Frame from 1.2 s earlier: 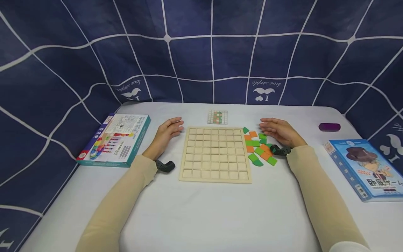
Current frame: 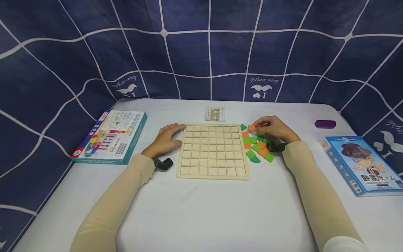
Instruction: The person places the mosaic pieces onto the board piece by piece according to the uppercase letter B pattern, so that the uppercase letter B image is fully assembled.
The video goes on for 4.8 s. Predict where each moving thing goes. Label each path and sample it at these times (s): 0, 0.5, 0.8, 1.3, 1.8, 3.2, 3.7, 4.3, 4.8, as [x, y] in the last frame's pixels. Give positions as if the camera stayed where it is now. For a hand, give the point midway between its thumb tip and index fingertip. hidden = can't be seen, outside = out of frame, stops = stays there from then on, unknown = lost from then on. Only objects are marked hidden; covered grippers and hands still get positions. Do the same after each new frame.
orange square tile: [251, 128] [242, 124] [235, 122] [219, 123] [205, 122] [204, 133] stops
right hand: [253, 128] [243, 126] [237, 123] [220, 124] [206, 123] [204, 133] [203, 129] [224, 128] [250, 120]

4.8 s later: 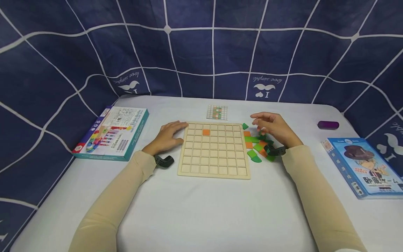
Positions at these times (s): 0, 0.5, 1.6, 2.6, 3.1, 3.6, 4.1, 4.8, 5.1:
light green square tile: [262, 132] [262, 132] [263, 131] [258, 123] [249, 124] [237, 125] [222, 126] [214, 130] [214, 132]
right hand: [252, 119] [266, 122] [266, 131] [259, 125] [249, 126] [237, 127] [222, 127] [214, 130] [214, 133]

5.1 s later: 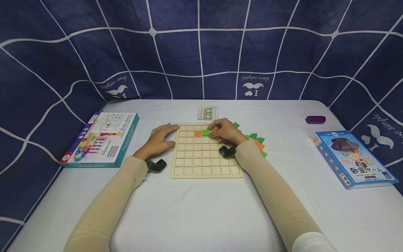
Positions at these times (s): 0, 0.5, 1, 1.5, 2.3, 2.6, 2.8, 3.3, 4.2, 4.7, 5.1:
dark green quarter-circle tile: [236, 125] [236, 125] [236, 125] [236, 125] [237, 126] [237, 122] [236, 120] [226, 124] [214, 131] stops
right hand: [206, 133] [208, 130] [229, 115] [236, 121] [238, 125] [238, 122] [236, 121] [227, 124] [213, 130] stops

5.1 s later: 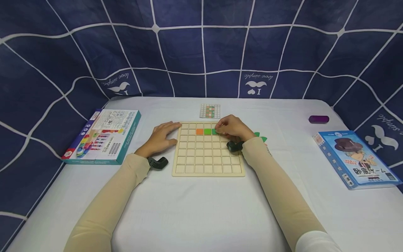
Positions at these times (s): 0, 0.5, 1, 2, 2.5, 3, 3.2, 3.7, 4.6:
light green square tile: hidden hidden [248, 137] [249, 136] [251, 132] [251, 131] [252, 130] [248, 125] [224, 126]
right hand: [214, 130] [222, 122] [248, 119] [251, 134] [253, 132] [253, 133] [254, 131] [249, 126] [224, 127]

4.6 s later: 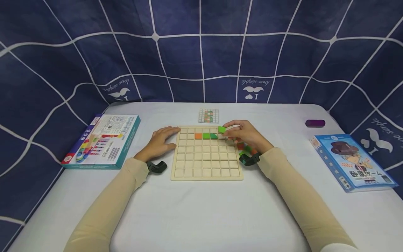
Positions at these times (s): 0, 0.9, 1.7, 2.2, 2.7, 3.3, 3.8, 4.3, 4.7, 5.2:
light green square tile: [222, 130] [199, 133] [198, 141] stops
right hand: [222, 131] [198, 135] [198, 142] [198, 143] [199, 140] [226, 124] [239, 127] [241, 132] [245, 131] [246, 134]

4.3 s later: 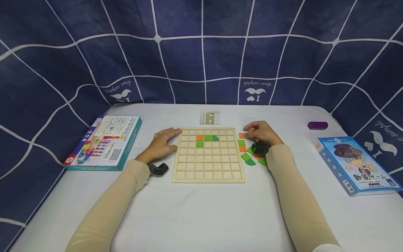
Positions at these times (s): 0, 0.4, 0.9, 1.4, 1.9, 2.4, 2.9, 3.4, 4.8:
orange square tile: [242, 135] [245, 134] [244, 135] [243, 130] [229, 134] [219, 139] [216, 145] stops
right hand: [243, 133] [247, 133] [247, 136] [245, 132] [230, 136] [220, 142] [218, 147] [217, 147] [243, 147]

